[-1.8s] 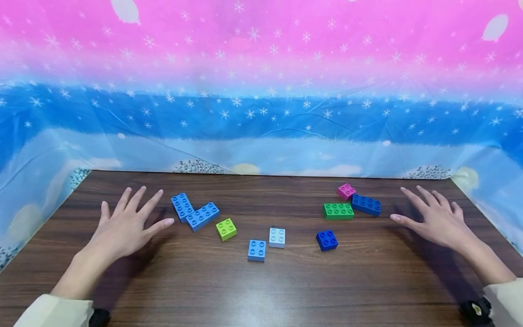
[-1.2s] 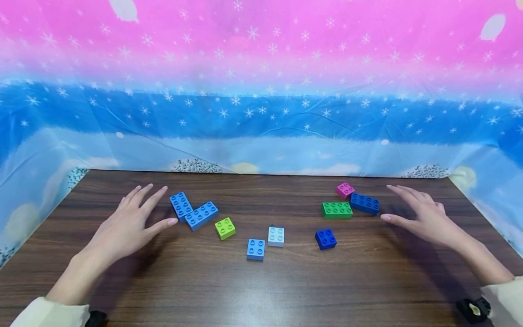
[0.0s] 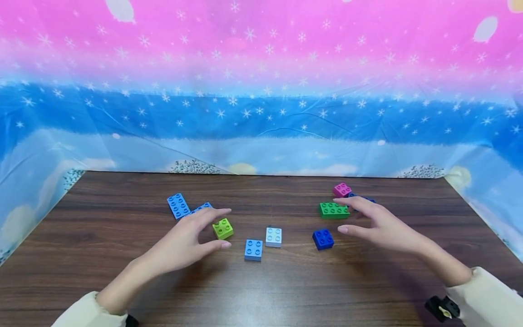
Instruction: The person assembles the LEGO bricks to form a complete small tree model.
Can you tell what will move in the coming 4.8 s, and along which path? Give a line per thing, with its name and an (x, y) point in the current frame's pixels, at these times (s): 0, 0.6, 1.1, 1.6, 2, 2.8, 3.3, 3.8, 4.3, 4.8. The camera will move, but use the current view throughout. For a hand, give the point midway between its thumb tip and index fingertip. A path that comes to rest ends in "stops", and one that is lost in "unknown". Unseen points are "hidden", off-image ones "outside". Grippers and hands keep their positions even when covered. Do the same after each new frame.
medium blue square brick: (253, 251) (253, 251) (256, 250) (263, 250) (263, 249) (263, 250) (264, 249) (264, 250) (264, 253) (265, 256)
left hand: (228, 224) (251, 239) (252, 244) stops
right hand: (328, 212) (308, 217) (289, 227) (276, 232) (272, 233) (274, 233) (276, 231) (273, 234) (266, 239) (263, 240)

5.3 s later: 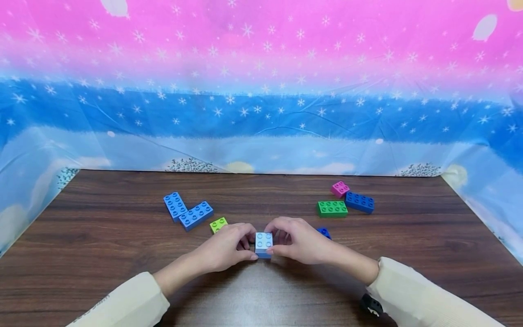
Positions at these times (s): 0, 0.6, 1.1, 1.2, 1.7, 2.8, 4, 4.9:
right hand: (261, 240) (261, 240) (261, 240) (261, 240) (261, 241) (262, 240) (308, 231) (313, 234)

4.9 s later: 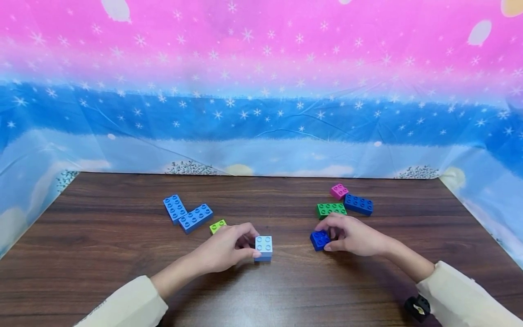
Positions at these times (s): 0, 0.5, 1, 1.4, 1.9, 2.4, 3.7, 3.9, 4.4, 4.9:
dark blue square brick: (320, 240) (320, 239) (317, 238) (312, 234) (299, 233) (281, 235) (265, 239) stops
right hand: (313, 236) (312, 236) (309, 235) (305, 230) (294, 228) (276, 231) (261, 238) stops

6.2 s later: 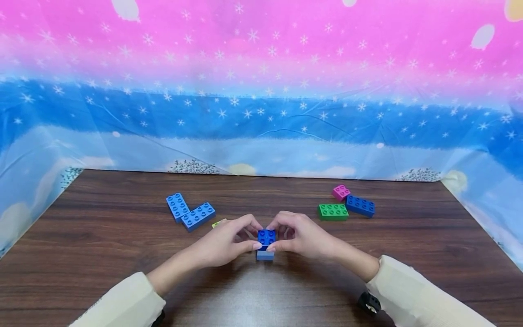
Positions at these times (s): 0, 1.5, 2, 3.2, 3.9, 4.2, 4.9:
right hand: (262, 238) (269, 235) (283, 225) (318, 209) (318, 210) (318, 210) (310, 214)

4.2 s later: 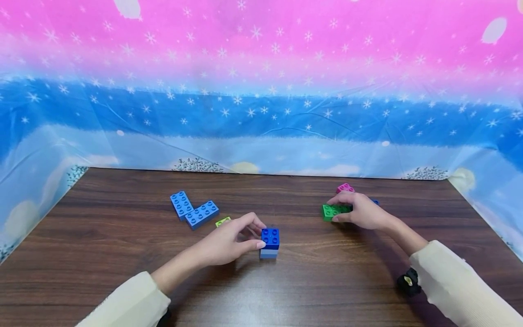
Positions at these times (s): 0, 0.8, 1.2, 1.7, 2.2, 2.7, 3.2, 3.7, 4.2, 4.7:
green rectangular brick: (337, 213) (329, 216) (314, 222) (299, 231) (294, 231) (290, 231) stops
right hand: (322, 209) (314, 213) (299, 219) (283, 229) (279, 227) (276, 228) stops

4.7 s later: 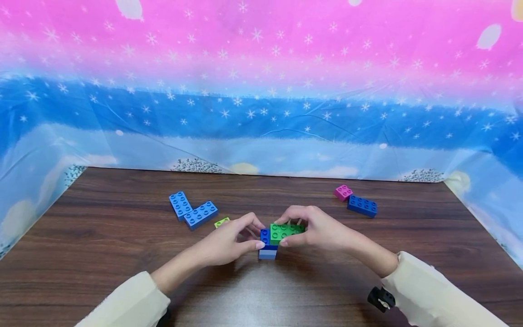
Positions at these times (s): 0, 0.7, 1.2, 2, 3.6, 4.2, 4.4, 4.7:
left hand: (259, 233) (260, 233) (256, 229) (233, 215) (205, 207) (207, 211) stops

